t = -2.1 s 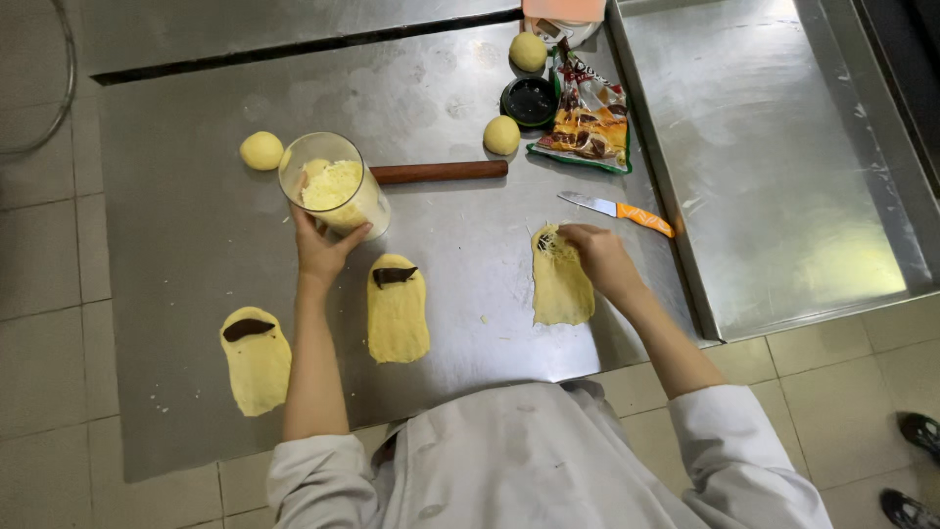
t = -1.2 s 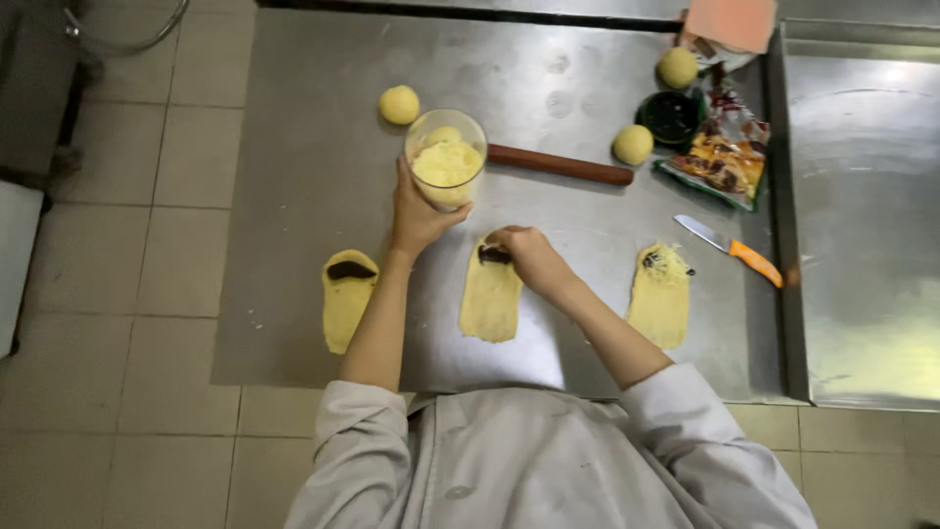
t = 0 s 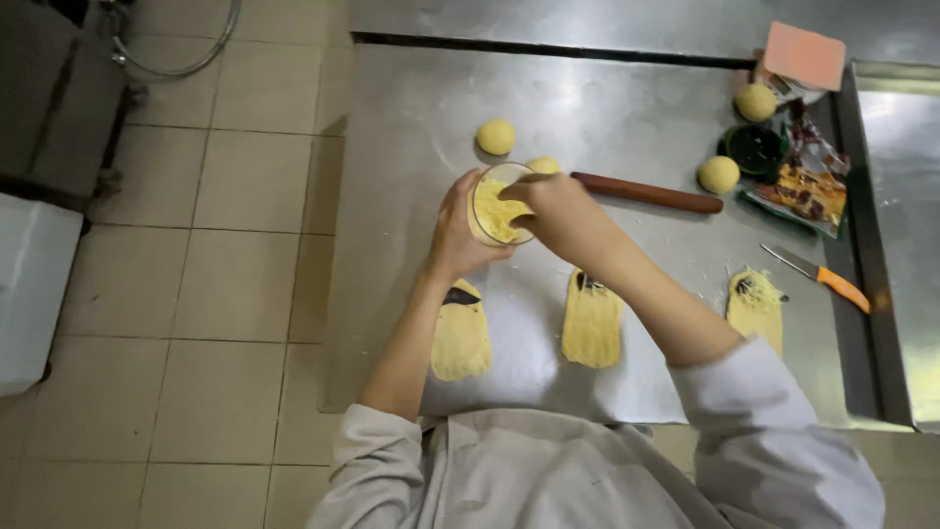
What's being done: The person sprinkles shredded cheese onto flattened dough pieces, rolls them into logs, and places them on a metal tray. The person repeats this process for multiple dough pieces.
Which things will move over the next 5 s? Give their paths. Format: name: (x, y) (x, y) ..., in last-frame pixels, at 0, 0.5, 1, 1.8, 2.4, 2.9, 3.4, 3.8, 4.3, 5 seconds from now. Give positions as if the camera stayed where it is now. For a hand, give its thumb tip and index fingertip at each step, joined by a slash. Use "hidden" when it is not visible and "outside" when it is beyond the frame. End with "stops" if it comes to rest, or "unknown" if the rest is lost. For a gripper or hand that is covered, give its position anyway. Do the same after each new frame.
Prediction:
clear container of shredded cheese: (502, 206) (487, 208) (517, 210) (487, 202) (507, 205) (534, 226) (517, 220) (504, 212) (422, 199) (418, 195)
left hand: (508, 249)/(479, 169) (499, 252)/(471, 176) (521, 253)/(493, 176) (507, 242)/(452, 172) (517, 249)/(468, 173) (532, 272)/(526, 191) (519, 264)/(497, 185) (517, 255)/(486, 178) (454, 242)/(387, 168) (450, 237)/(382, 167)
right hand: (515, 218)/(508, 199) (499, 225)/(491, 212) (536, 217)/(529, 191) (604, 285)/(599, 276) (611, 285)/(610, 279) (533, 256)/(526, 229) (515, 222)/(511, 227) (519, 210)/(515, 215) (464, 215)/(459, 187) (463, 304)/(446, 292)

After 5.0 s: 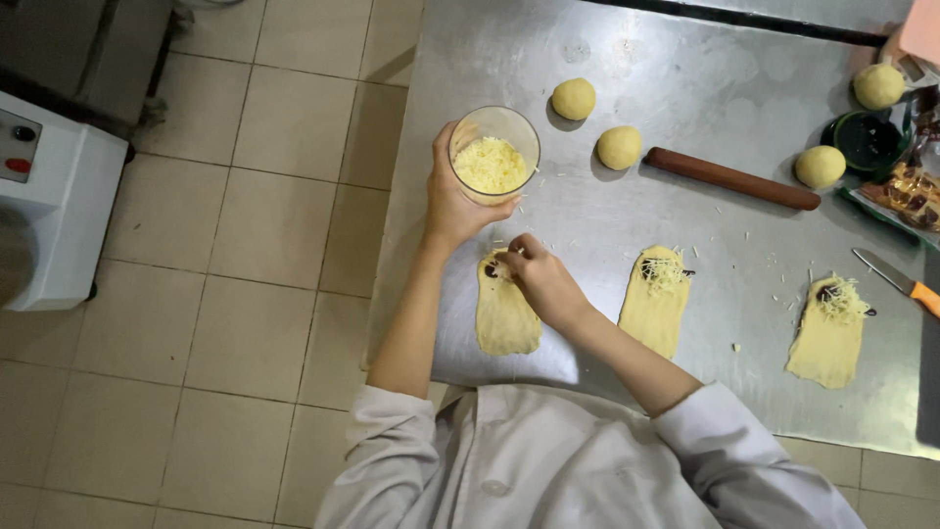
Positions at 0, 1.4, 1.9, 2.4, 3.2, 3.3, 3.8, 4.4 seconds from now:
clear container of shredded cheese: (493, 154) (486, 158) (500, 153) (520, 134) (517, 104) stops
left hand: (516, 204)/(453, 118) (520, 210)/(452, 126) (528, 208)/(467, 120) (538, 188)/(483, 106) (539, 155)/(468, 106) (539, 156)/(472, 104) (597, 242)/(574, 197) (579, 260)/(552, 221)
right hand: (514, 275)/(497, 261) (488, 162)/(485, 156) (512, 184)/(501, 168) (580, 137)/(577, 127) (668, 273)/(664, 266) (676, 277)/(667, 269) (637, 253)/(639, 242) (618, 244)/(619, 242)

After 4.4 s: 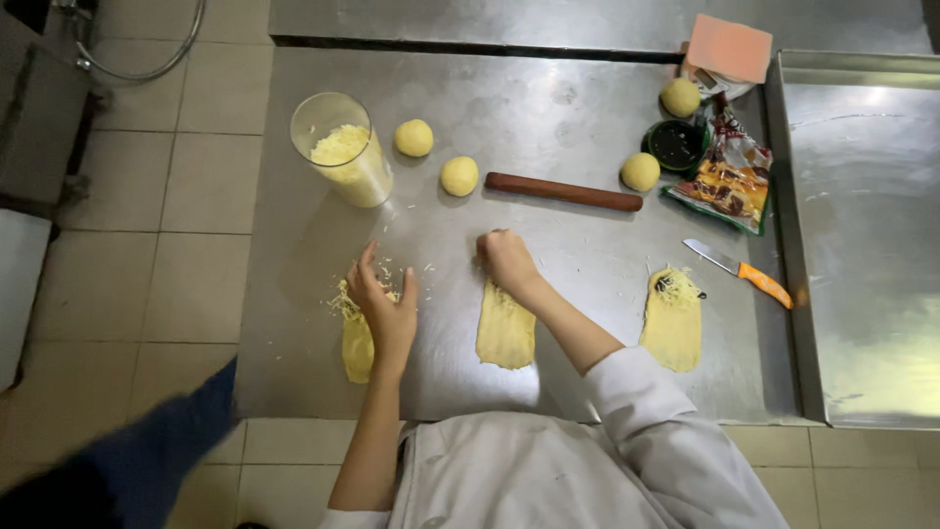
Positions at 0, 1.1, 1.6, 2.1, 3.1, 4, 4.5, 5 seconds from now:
left hand: (412, 276)/(375, 245) (500, 254)/(507, 253) (579, 236)/(589, 231) (660, 267)/(660, 269) (660, 271)/(654, 272) (674, 287)/(675, 284) (657, 315)/(657, 315) (675, 310)/(679, 264)
right hand: (486, 257)/(486, 256) (579, 262)/(590, 271) (636, 273)/(637, 251) (690, 279)/(683, 271) (671, 283)/(668, 276) (696, 294)/(692, 284) (713, 326)/(704, 325) (697, 314)/(701, 285)

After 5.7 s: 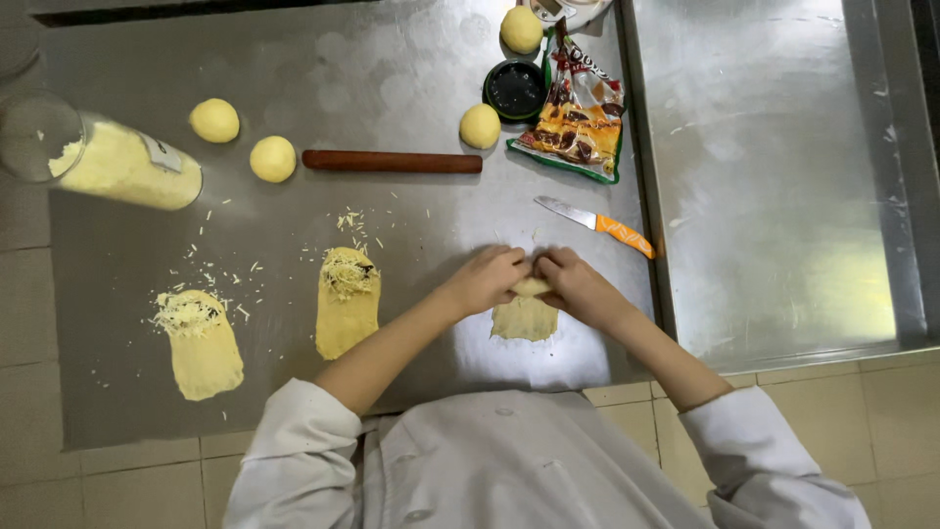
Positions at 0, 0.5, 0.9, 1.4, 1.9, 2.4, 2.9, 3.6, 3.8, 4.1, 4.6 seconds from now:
orange-handled knife: (596, 223) (596, 223) (596, 223) (596, 223) (596, 223) (596, 223) (596, 223) (596, 223) (591, 222) (597, 218) (587, 339)
left hand: (516, 295)/(523, 272) (518, 281)/(525, 264) (513, 280)/(520, 278) (506, 302)/(519, 289) (514, 304)/(509, 279) (524, 302)/(527, 277) (519, 307)/(521, 280) (520, 303)/(522, 284) (525, 311)/(527, 278) (522, 305)/(529, 277) (489, 313)/(493, 295)
right hand: (540, 302)/(541, 277) (546, 283)/(543, 264) (549, 289)/(542, 282) (553, 304)/(550, 295) (557, 298)/(556, 284) (546, 298)/(542, 278) (532, 300)/(530, 286) (545, 293)/(545, 280) (600, 226)/(599, 223) (617, 234)/(608, 213) (598, 367)/(587, 350)

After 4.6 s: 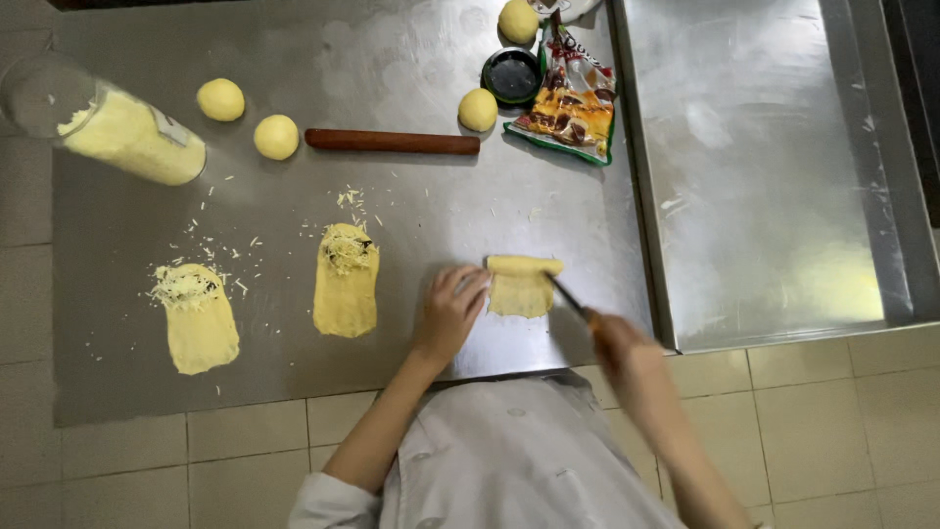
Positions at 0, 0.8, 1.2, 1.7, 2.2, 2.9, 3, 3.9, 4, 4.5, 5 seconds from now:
orange-handled knife: (583, 312) (534, 307) (537, 323) (539, 322) (557, 320) (561, 334) (558, 330) (564, 316) (560, 311) (575, 336) (571, 328)
left hand: (487, 289)/(491, 269) (500, 311)/(500, 283) stops
right hand: (594, 334)/(584, 317) (550, 343)/(536, 311) (555, 365)/(538, 333) (559, 364)/(542, 330) (575, 358)/(560, 325) (582, 371)/(562, 338) (580, 368)/(560, 335) (581, 349)/(564, 319) (579, 346)/(563, 316) (597, 373)/(579, 341) (592, 361)/(573, 330)

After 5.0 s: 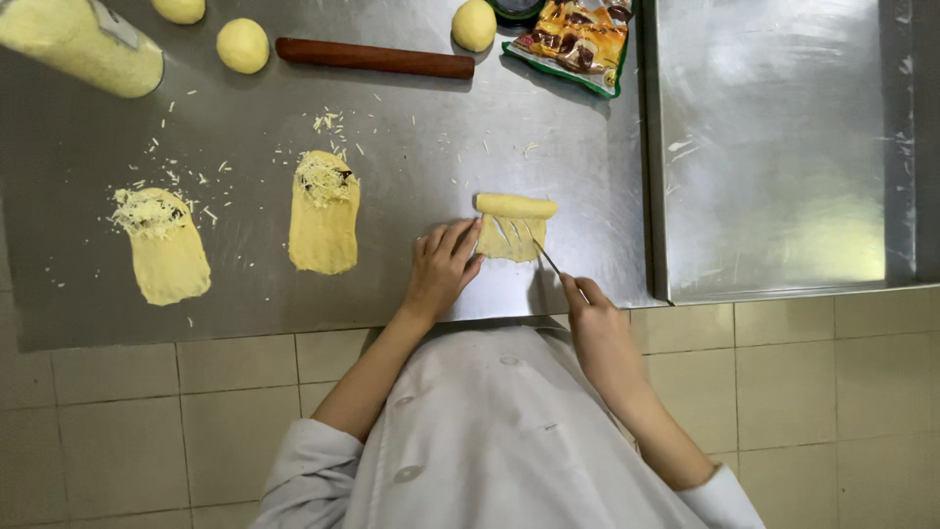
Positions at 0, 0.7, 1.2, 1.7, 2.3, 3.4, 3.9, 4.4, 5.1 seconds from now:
orange-handled knife: (560, 275) (616, 179) stops
flattened dough piece with filling: (513, 226) (514, 227) (513, 229) (511, 237) (509, 245) (515, 247) (514, 256) (514, 259) (512, 265)
left hand: (481, 258)/(480, 223) (494, 201)/(501, 184) (493, 219)/(506, 205) (504, 232)/(513, 204) (498, 244)/(493, 208) (505, 264)/(498, 237) (500, 271)/(498, 237) (497, 273)/(500, 251) (496, 284)/(503, 241)
right hand: (579, 309)/(562, 277) (616, 203)/(617, 179) (534, 222)/(530, 205) (521, 237)/(522, 213) (534, 251)/(542, 223) (519, 265)/(530, 235) (516, 277)/(528, 246) (514, 277)/(520, 243) (515, 287)/(528, 248)

